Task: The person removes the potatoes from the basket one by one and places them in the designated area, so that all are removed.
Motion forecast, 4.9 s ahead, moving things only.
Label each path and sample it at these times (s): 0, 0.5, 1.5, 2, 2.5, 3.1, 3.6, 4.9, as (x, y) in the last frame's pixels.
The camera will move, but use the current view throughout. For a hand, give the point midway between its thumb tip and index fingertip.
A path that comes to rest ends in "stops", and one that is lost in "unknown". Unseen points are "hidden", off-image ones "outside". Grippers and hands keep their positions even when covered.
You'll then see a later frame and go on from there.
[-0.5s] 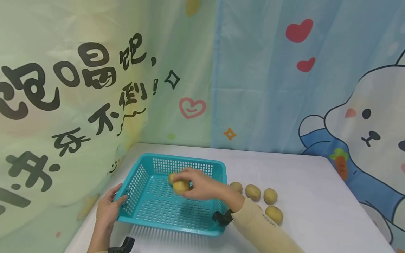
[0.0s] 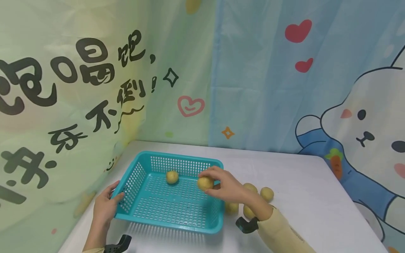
yellow potato: (205, 183) (224, 193) (232, 224) (232, 228) stops
right hand: (207, 183) (225, 191) (234, 221) (233, 224) (233, 223) (243, 214) (232, 194) (184, 168)

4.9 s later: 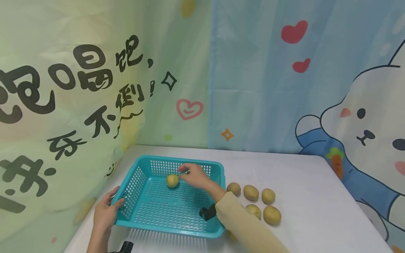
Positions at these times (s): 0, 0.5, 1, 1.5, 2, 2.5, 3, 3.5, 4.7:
yellow potato: (173, 181) (172, 181) (173, 183) (174, 186) (167, 184) (168, 173) (183, 176) (216, 182) (255, 229)
right hand: (185, 172) (179, 174) (176, 180) (176, 183) (171, 182) (171, 172) (186, 174) (218, 180) (256, 224)

